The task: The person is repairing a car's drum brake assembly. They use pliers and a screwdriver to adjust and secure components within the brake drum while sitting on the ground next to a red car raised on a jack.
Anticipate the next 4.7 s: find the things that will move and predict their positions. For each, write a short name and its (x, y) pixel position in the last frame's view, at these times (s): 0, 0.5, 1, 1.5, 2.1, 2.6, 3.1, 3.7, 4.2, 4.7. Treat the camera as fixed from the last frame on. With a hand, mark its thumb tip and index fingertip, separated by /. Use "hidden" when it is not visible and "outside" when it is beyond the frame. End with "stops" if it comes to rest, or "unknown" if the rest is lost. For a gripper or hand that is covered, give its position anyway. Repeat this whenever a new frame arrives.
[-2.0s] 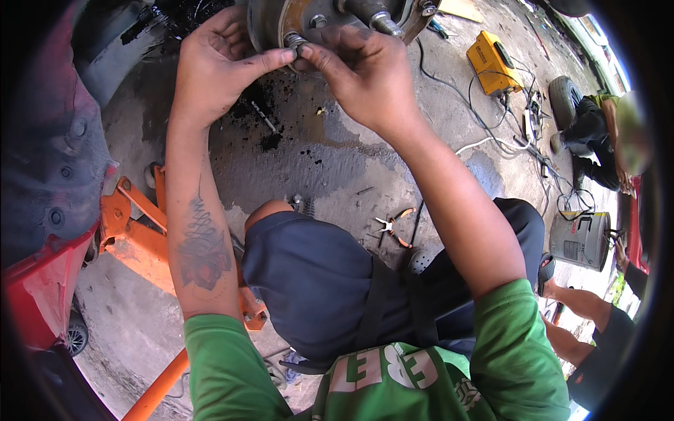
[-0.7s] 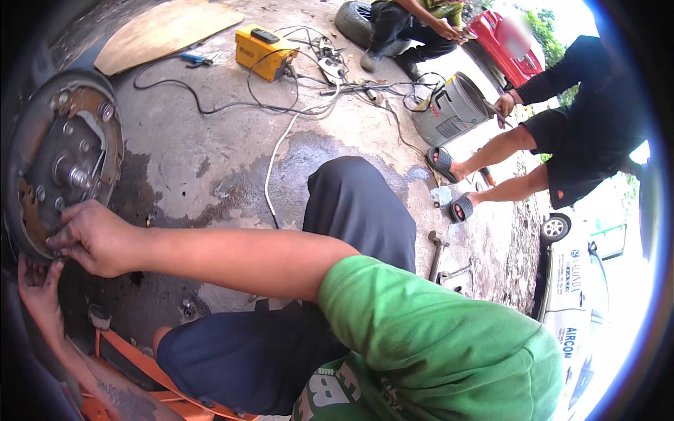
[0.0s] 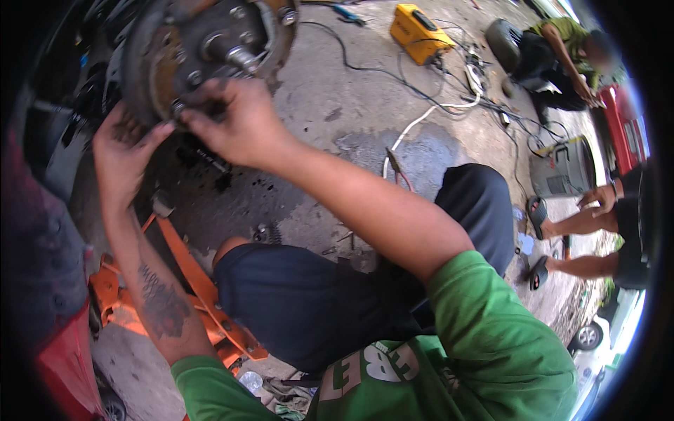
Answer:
red-handled pliers: (398, 169) (398, 169) (398, 169) (398, 169) (398, 169) (398, 169) (398, 169) (368, 183) (340, 195) (312, 204)
left hand: (163, 129)/(149, 98) (179, 118)/(163, 87) (181, 118)/(164, 86) (181, 115)/(163, 89) (175, 117)/(159, 90) (182, 115)/(162, 91) (181, 112)/(162, 91) (175, 112)/(153, 84) (180, 108)/(155, 78) (183, 109)/(159, 79)
right hand: (189, 118)/(191, 105) (198, 110)/(191, 103) (196, 107)/(195, 103) (196, 109)/(195, 105) (190, 116)/(194, 107) (196, 111)/(194, 109) (197, 115)/(199, 104) (371, 204)/(383, 188) (353, 208)/(356, 190) (197, 119)/(194, 102)

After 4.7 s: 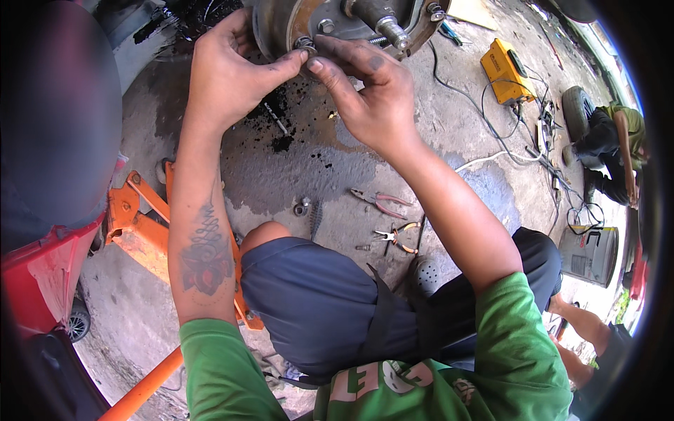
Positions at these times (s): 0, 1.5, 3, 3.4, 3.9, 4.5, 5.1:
small hold-down spring with metal cap: (305, 46) (303, 54) (303, 54) (311, 59) (372, 145) (393, 182) hidden
left hand: (303, 51)/(283, 11) (311, 62)/(281, 4) (294, 63)/(277, 27) (290, 46)/(280, 23) (291, 37)/(272, 12) (293, 28)/(277, 8) (292, 42)/(286, 21)
right hand: (314, 68)/(317, 49) (315, 56)/(312, 49) (310, 67)/(312, 61) (320, 70)/(327, 60) (362, 175)/(366, 171) (395, 183)/(401, 176) (311, 67)/(318, 61)

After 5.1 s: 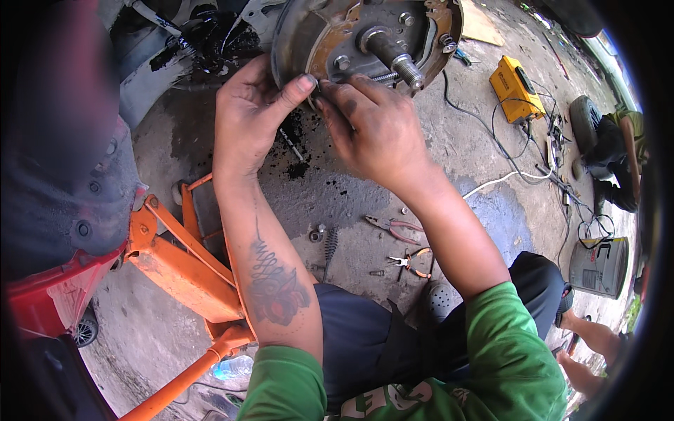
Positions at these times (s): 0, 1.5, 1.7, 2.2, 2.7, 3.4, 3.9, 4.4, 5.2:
small hold-down spring with metal cap: hidden hidden hidden hidden hidden hidden (406, 211) (407, 213) (324, 86)
left hand: (310, 80)/(302, 56) (309, 84)/(293, 56) (308, 82)/(293, 55) (308, 79)/(295, 57) (304, 80)/(292, 58) (302, 68)/(283, 40) (304, 69)/(281, 38) (308, 80)/(296, 56) (308, 80)/(299, 62)
right hand: (328, 105)/(335, 100) (344, 102)/(334, 126) (344, 100)/(334, 125) (345, 98)/(336, 124) (315, 92)/(334, 106) (397, 183)/(394, 179) (409, 216)/(402, 205) (404, 215)/(402, 209) (330, 104)/(333, 75)

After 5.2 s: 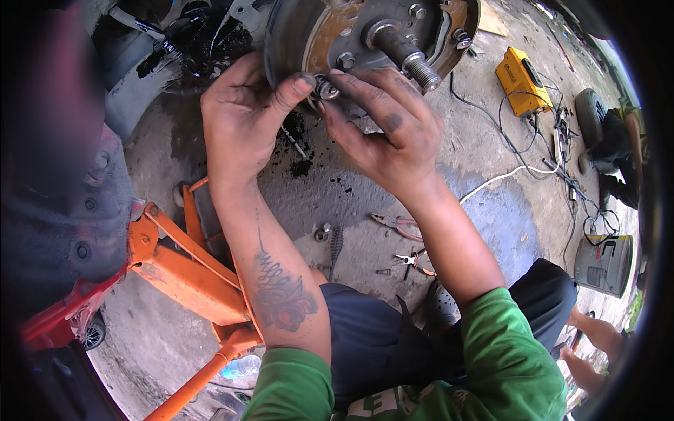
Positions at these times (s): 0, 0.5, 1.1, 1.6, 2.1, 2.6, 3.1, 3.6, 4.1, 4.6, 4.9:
left hand: (309, 81)/(297, 61) (311, 75)/(296, 50) (314, 62)/(290, 35) (314, 72)/(291, 41) (317, 70)/(290, 42) (320, 80)/(292, 42) (322, 102)/(291, 43) (319, 95)/(292, 45) (330, 99)/(298, 42) stops
right hand: (334, 108)/(336, 76) (327, 112)/(327, 78) (334, 96)/(335, 84) (332, 103)/(334, 84) (334, 95)/(335, 73) (334, 95)/(337, 77) (335, 99)/(344, 90) (340, 103)/(335, 85) (351, 112)/(351, 98) (347, 111)/(350, 99) (345, 109)/(349, 99)

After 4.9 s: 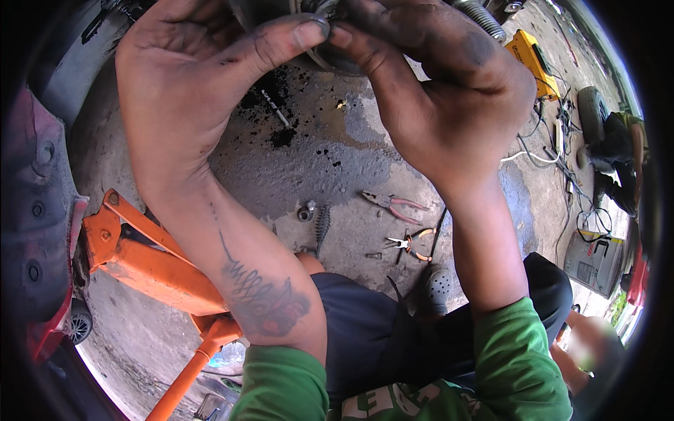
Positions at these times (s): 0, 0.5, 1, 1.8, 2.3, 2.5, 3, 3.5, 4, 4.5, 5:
red-handled pliers: (392, 204) (392, 204) (392, 204) (399, 203) (405, 202) (455, 195) (438, 151) (432, 132) (433, 132) (415, 132) (395, 124)
small hold-down spring with metal cap: (325, 11) (321, 14) hidden hidden hidden (330, 37) (354, 29) (354, 27) (367, 29) (349, 35) (339, 38)
left hand: (343, 38)/outside (326, 28)/outside (335, 22)/outside unknown
right hand: (354, 57)/(365, 41) (351, 42)/(365, 29) (380, 140)/(382, 117) (370, 216)/(374, 200) (438, 282)/(409, 243) (486, 312)/(461, 208) (491, 300)/(448, 152) (486, 291)/(436, 139) (461, 287)/(419, 122) (467, 243)/(397, 141) (447, 221)/(385, 113)

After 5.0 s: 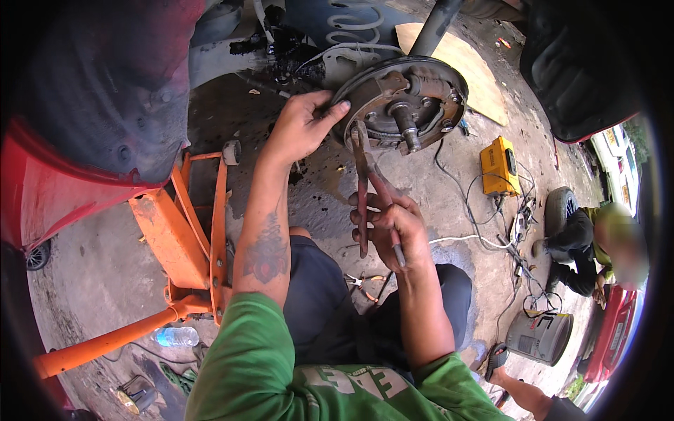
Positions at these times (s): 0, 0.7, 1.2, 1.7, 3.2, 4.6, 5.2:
red-handled pliers: (370, 181) (374, 176) (382, 167) (375, 172) (373, 254) (351, 239) (368, 231)
left hand: (349, 104)/(344, 107) (351, 98)/(344, 103) (357, 96)/(351, 100) (356, 94)/(352, 98) (362, 126)/(346, 100) unknown
right hand: (380, 218)/(366, 173) (390, 207)/(365, 169) (415, 202)/(371, 160) (426, 196)/(378, 159) (375, 269)/(375, 252) (371, 244)/(353, 233) (389, 242)/(378, 225)

